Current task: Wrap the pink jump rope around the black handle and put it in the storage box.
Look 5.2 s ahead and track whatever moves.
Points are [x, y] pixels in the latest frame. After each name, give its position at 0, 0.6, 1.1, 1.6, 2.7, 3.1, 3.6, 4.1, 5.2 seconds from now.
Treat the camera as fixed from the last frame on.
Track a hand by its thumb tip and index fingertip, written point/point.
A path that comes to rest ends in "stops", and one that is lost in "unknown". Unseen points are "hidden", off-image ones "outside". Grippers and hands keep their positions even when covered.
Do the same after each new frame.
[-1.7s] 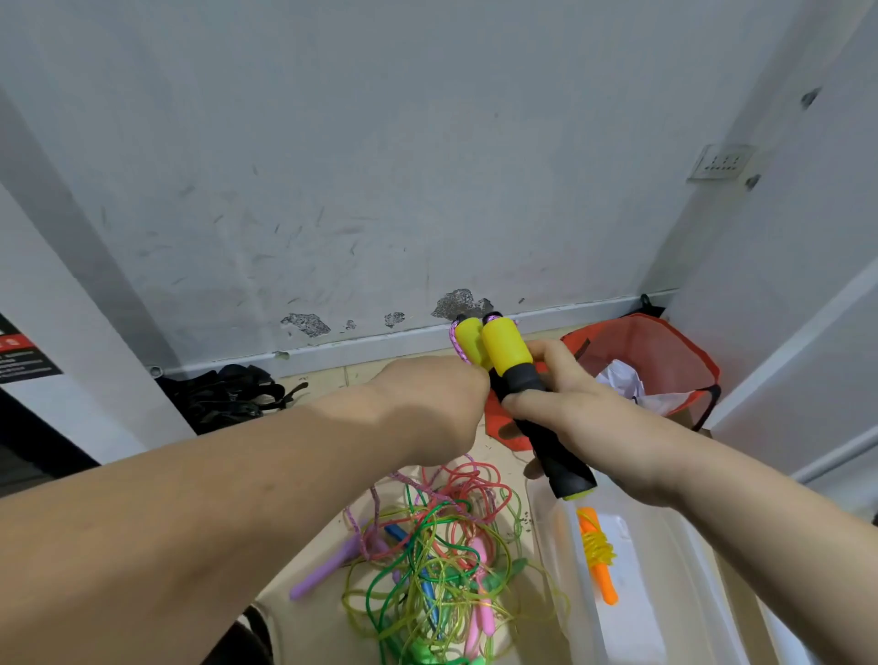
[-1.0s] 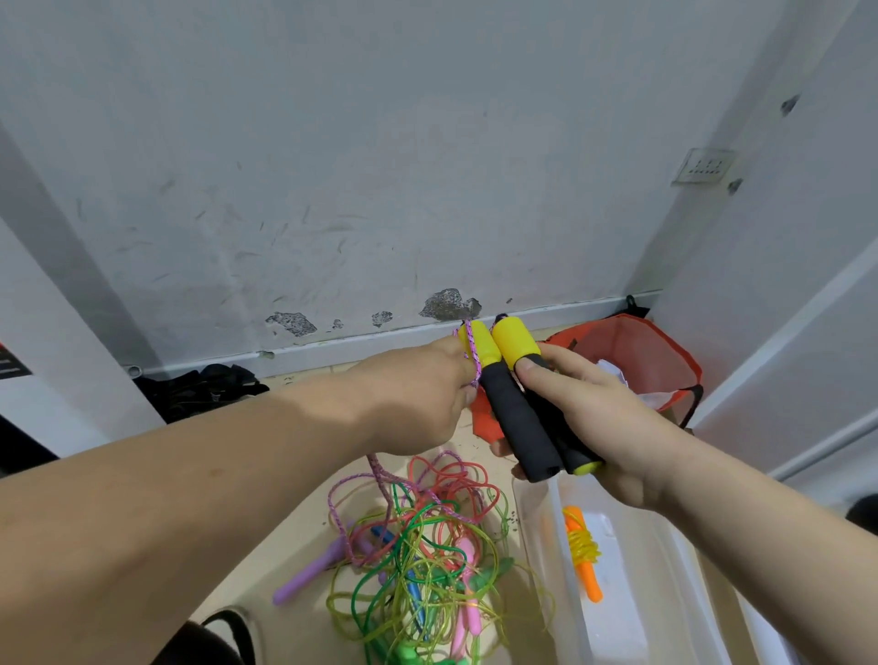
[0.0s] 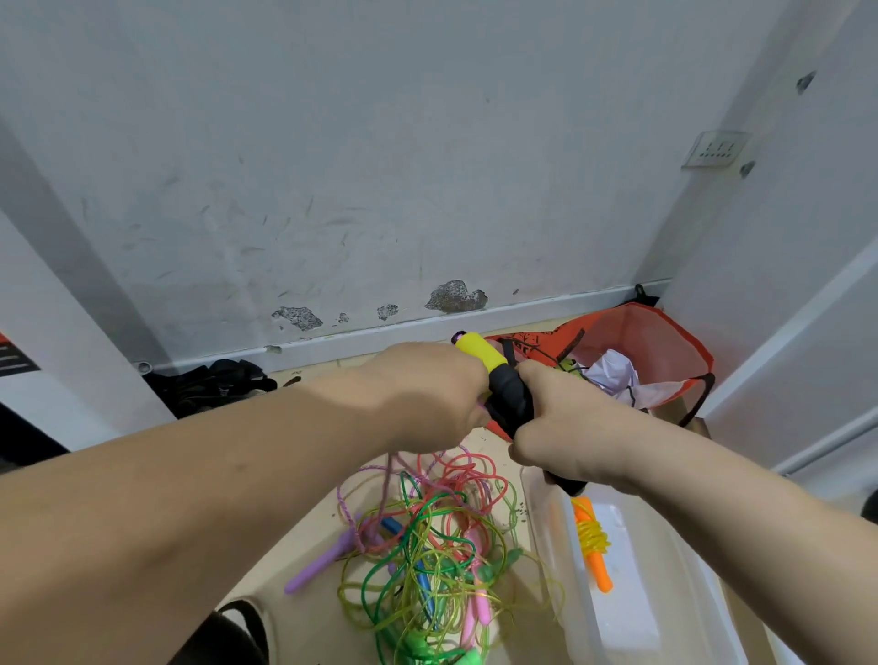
pink jump rope with black and yellow handles: [508, 391] [477, 421] [503, 334] [541, 337] [471, 369] [521, 311] [527, 343] [495, 317] [471, 340]
left hand: [486, 402]/[458, 409] [480, 373]/[474, 364] [446, 349]/[444, 362] [492, 392]/[466, 398] [466, 337]/[456, 375] [463, 352]/[464, 366] [496, 309]/[478, 324] [469, 361]/[459, 373] [390, 315]/[409, 301]
right hand: [522, 437]/[517, 413] [527, 449]/[495, 435] [504, 403]/[489, 318] [538, 389]/[531, 341] [508, 423]/[466, 314] [522, 395]/[503, 336] [553, 377]/[507, 332] [507, 395]/[482, 286] [494, 411]/[457, 282]

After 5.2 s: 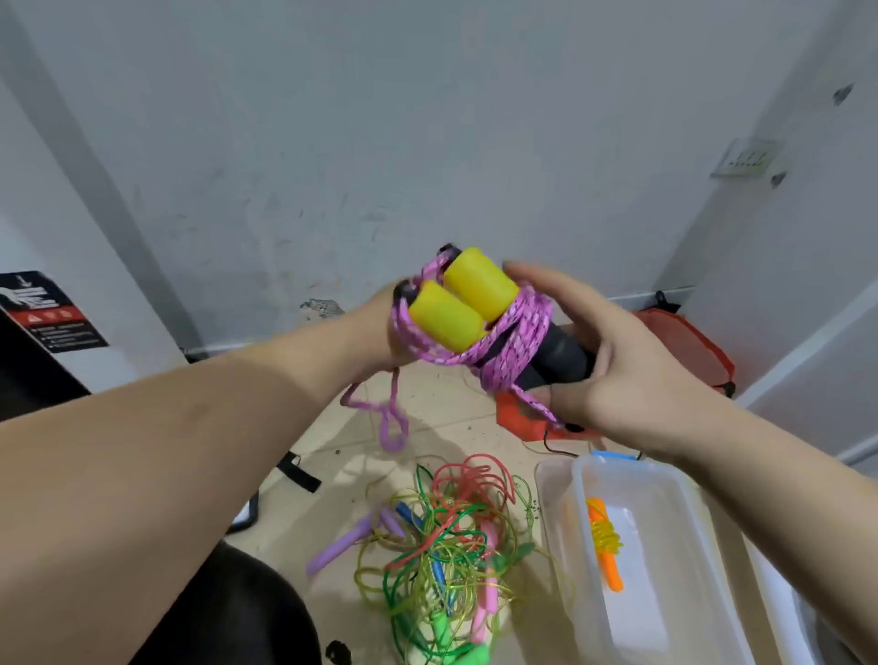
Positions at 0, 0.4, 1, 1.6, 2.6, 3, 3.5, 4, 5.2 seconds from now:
pink jump rope with black and yellow handles: [505, 336] [600, 340] [495, 402] [531, 324] [575, 318] [571, 323] [576, 326] [568, 330] [557, 343]
left hand: [427, 310]/[444, 297] [543, 360]/[511, 377] [510, 309]/[499, 296] [483, 345]/[469, 372] [509, 337]/[522, 335] [524, 324]/[531, 317] [519, 335]/[486, 332] [487, 301]/[478, 304] [551, 307]/[550, 321]
right hand: [527, 402]/[498, 281] [605, 379]/[607, 328] [531, 427]/[487, 368] [533, 389]/[523, 303] [560, 369]/[572, 305] [548, 363]/[564, 324] [555, 365]/[569, 326] [551, 372]/[564, 325] [523, 380]/[531, 340]

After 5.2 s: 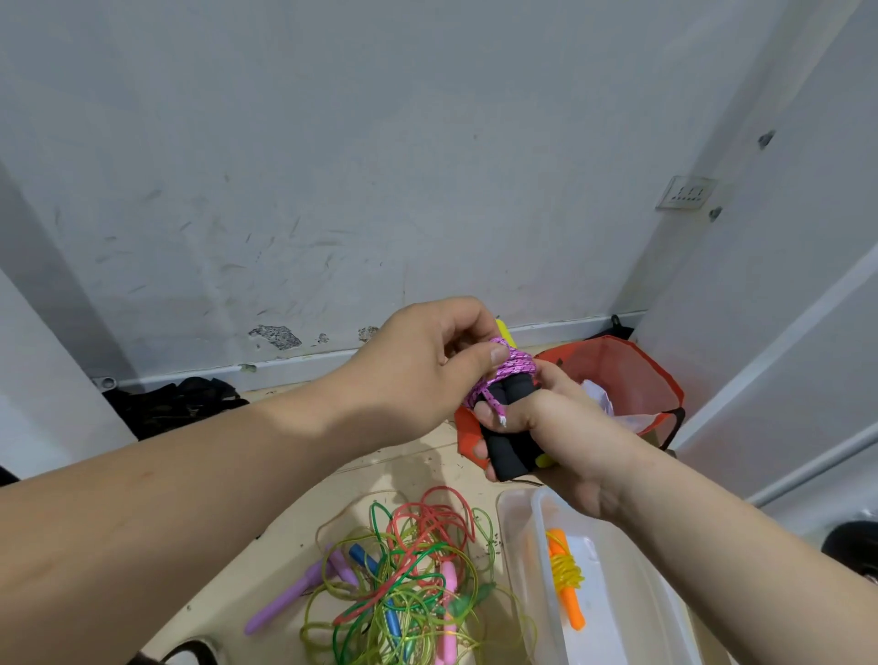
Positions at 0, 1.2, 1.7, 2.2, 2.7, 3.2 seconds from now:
pink jump rope with black and yellow handles: [505, 384] [501, 314] [512, 306] [507, 316] [506, 325] [501, 333]
light green jump rope with green handles: [471, 599] [547, 307] [530, 303] [581, 319] [549, 289] [564, 289]
left hand: [496, 348]/[495, 364] [516, 327]/[487, 300] [504, 320]/[493, 301] [505, 342]/[488, 326] [501, 337]/[488, 342] [492, 338]/[473, 338]
right hand: [472, 422]/[481, 377] [511, 361]/[505, 292] [522, 322]/[521, 279] [507, 333]/[502, 286] [514, 341]/[497, 297] [503, 344]/[493, 315]

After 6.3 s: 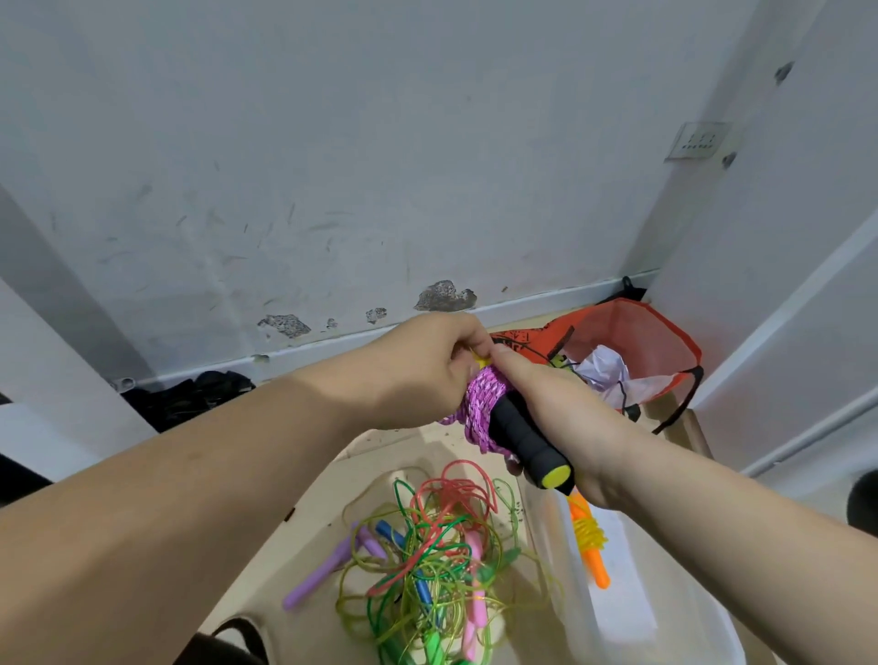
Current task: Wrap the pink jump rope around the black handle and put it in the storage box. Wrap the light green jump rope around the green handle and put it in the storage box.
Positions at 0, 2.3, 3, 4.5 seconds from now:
pink jump rope with black and yellow handles: [494, 411] [626, 543] stops
left hand: [465, 356]/[491, 358] [426, 584]/[427, 574] [428, 511]/[428, 514] [510, 353]/[527, 326]
right hand: [485, 356]/[471, 388] [478, 563]/[508, 592] [473, 549]/[459, 547] [520, 346]/[519, 346]

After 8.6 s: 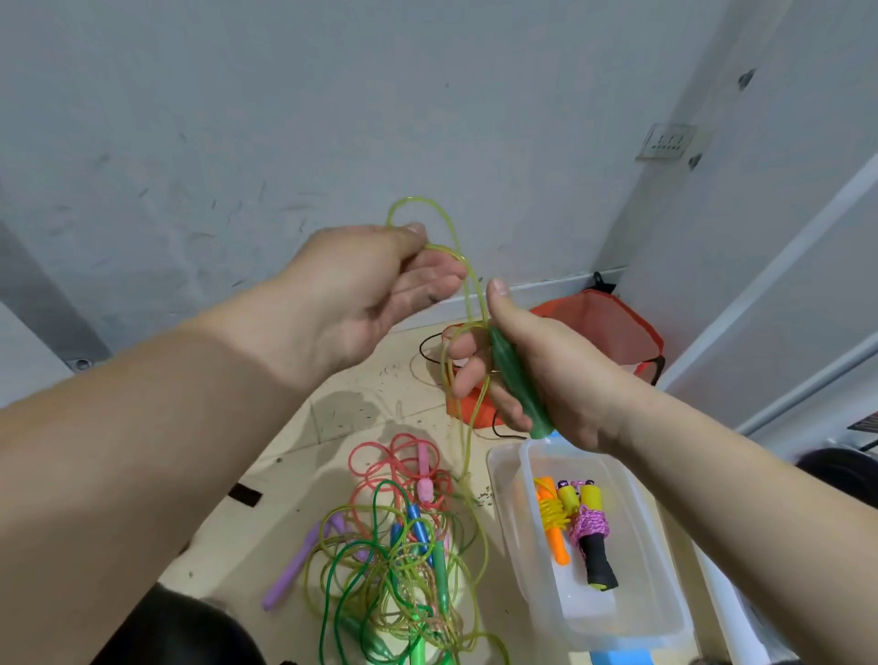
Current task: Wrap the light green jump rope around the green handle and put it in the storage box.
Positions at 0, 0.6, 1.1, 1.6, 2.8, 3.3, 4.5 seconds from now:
left hand: [423, 232]/[432, 244] [489, 350]/[494, 371] [459, 365]/[474, 353] [449, 251]/[462, 261] [481, 401]/[480, 399] [429, 219]/[437, 239] [436, 255]/[433, 285]
right hand: [485, 288]/[457, 359] [532, 253]/[506, 284] [505, 272]/[497, 296] [509, 262]/[480, 319] [508, 257]/[499, 299] [477, 300]/[470, 337] [459, 328]/[447, 345]

